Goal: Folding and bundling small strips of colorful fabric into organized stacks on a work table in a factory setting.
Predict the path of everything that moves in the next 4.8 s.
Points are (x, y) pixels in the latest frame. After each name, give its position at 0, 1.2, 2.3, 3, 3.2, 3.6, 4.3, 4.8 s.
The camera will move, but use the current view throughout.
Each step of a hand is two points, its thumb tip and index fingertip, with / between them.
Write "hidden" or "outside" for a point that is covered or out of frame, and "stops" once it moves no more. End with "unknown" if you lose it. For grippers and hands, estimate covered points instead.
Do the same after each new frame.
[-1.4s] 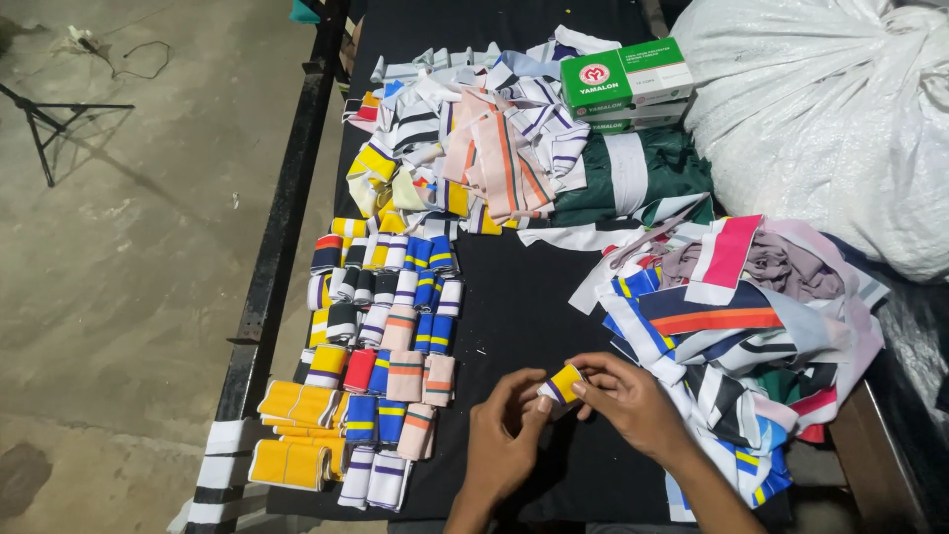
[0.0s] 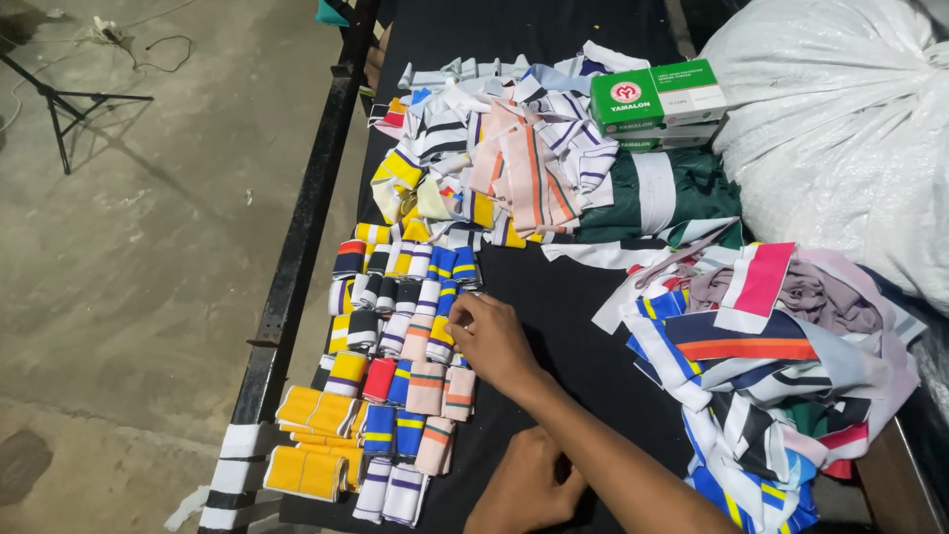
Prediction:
white fabric strip with purple stripe: hidden (590, 183) (569, 309) (583, 371) (579, 371) (577, 343) (577, 349) (579, 333)
left hand: (583, 459)/(566, 474) (576, 460)/(599, 450) (566, 408)/(565, 377) (574, 445)/(580, 447) (584, 433)/(582, 411) (589, 435)/(580, 419) (538, 426)/(562, 417) (547, 417)/(562, 398)
right hand: (449, 326)/(453, 328) (588, 216)/(576, 192) (569, 365)/(577, 364) (602, 422)/(599, 428) (586, 374)/(587, 356) (629, 309)/(634, 266) (590, 500)/(592, 498) (607, 456)/(593, 428)

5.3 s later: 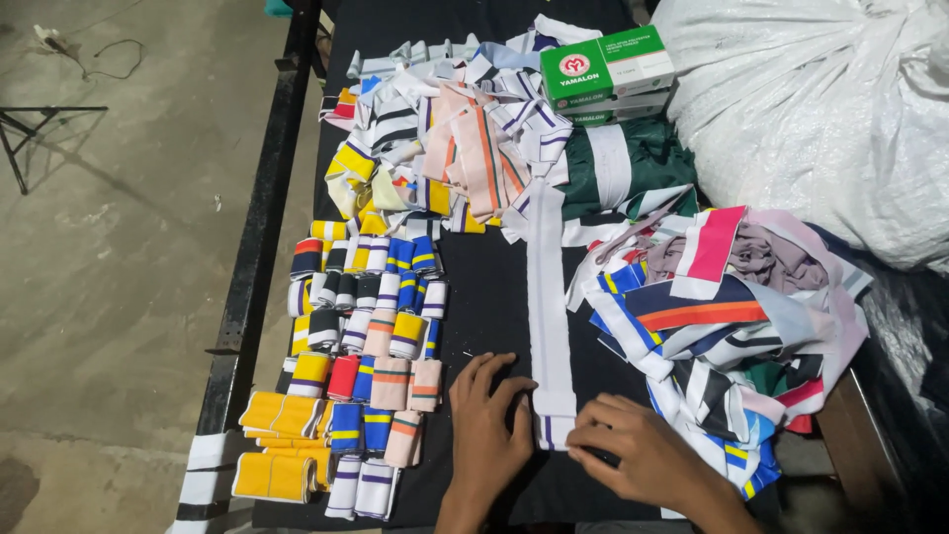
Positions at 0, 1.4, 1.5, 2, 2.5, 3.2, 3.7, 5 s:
left hand: (520, 399)/(531, 385) (554, 437)/(548, 401) (547, 429)/(545, 407) (548, 417)/(546, 410) (544, 407)/(544, 405) (547, 410)/(545, 382) (530, 403)/(529, 375) (506, 405)/(515, 386)
right hand: (568, 452)/(568, 449) (586, 423)/(578, 410) (574, 438)/(574, 416) (569, 419)/(568, 414) (568, 417)/(564, 410) (570, 399)/(563, 393) (560, 417)/(552, 402) (574, 398)/(572, 356)

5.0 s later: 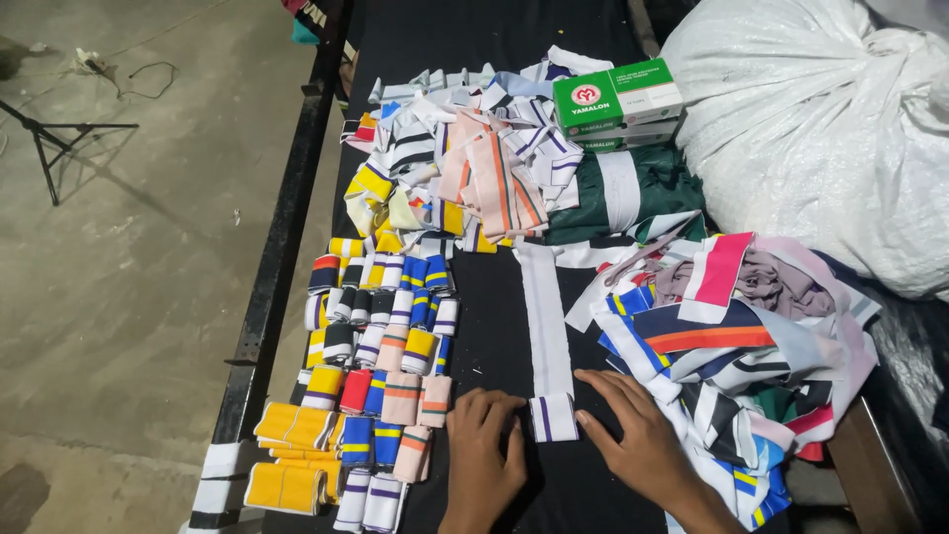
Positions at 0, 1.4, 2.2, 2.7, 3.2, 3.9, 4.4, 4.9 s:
right hand: (581, 417)/(578, 375) (570, 431)/(561, 424) (582, 411)/(575, 375) (585, 412)/(573, 385) (572, 421)/(559, 410) (585, 403)/(577, 369) (587, 413)/(573, 385) (577, 429)/(566, 403)

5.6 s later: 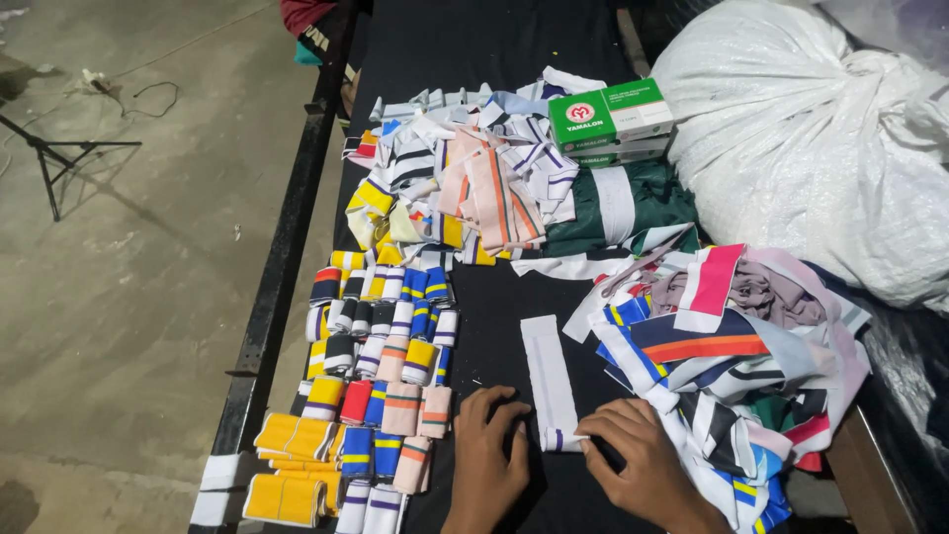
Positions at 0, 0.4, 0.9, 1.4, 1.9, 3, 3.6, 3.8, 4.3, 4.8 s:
white fabric strip with purple stripe: (552, 389) (551, 385) (550, 385) (550, 384) (548, 408) (546, 391) (544, 421) stops
right hand: (581, 441)/(577, 436) (588, 424)/(577, 393) (595, 427)/(577, 404) (586, 442)/(576, 413) (576, 457)/(571, 453) (570, 432)/(562, 416) (584, 418)/(577, 386) (581, 427)/(570, 407) (578, 441)/(564, 406) (562, 427)/(557, 390)

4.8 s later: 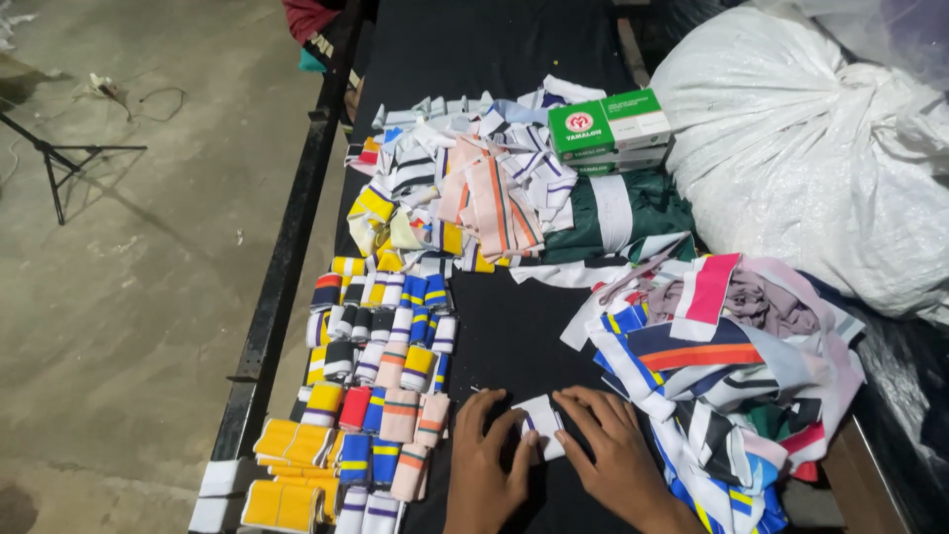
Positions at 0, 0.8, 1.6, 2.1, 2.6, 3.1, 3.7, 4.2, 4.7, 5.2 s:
white fabric strip with purple stripe: (541, 427) (559, 452) (560, 459) (550, 441) (561, 442) (572, 457) (574, 456) (574, 448) (575, 427) (567, 426)
left hand: (530, 433)/(524, 412) (569, 467)/(562, 434) (559, 455)/(554, 451) (554, 443)/(544, 433) (576, 452)/(563, 436) (579, 459)/(562, 452) (559, 453)/(569, 445) (570, 444)/(560, 416) (569, 441)/(557, 406) (557, 441)/(562, 424)
right hand: (559, 432)/(554, 395) (573, 458)/(566, 444) (570, 456)/(556, 416) (589, 435)/(586, 432) (577, 455)/(565, 439) (584, 462)/(576, 426) (592, 456)/(580, 441) (603, 446)/(579, 437) (601, 442)/(586, 434) (578, 444)/(573, 419)

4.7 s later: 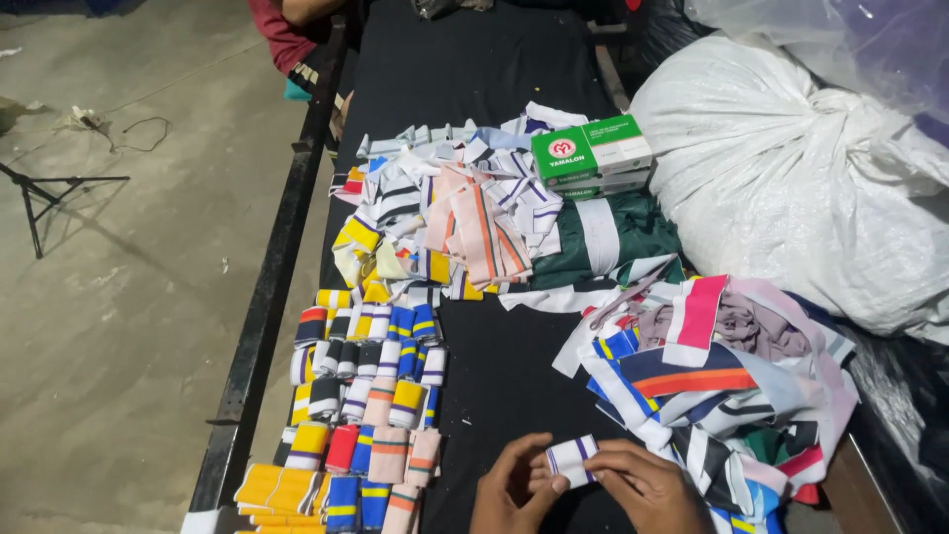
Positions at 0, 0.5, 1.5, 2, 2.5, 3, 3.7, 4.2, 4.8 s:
white fabric strip with purple stripe: (572, 461) (564, 460) (557, 430) (438, 363) (432, 360) (437, 361) (425, 357) (433, 355) (396, 351)
left hand: (567, 479)/(553, 440) (554, 481)/(558, 462) (561, 486)/(548, 447) (565, 500)/(575, 492) (559, 499)/(574, 488) (567, 497)/(574, 488) (557, 501)/(554, 512) (564, 501)/(572, 491) (545, 512)/(528, 525)
right hand: (600, 476)/(583, 468) (576, 482)/(569, 455) (570, 438)/(582, 427) (442, 356)/(445, 354) (427, 353)/(426, 347) (449, 354)/(451, 354) (404, 358)/(433, 369) (423, 353)/(432, 358) (382, 345)/(394, 336)

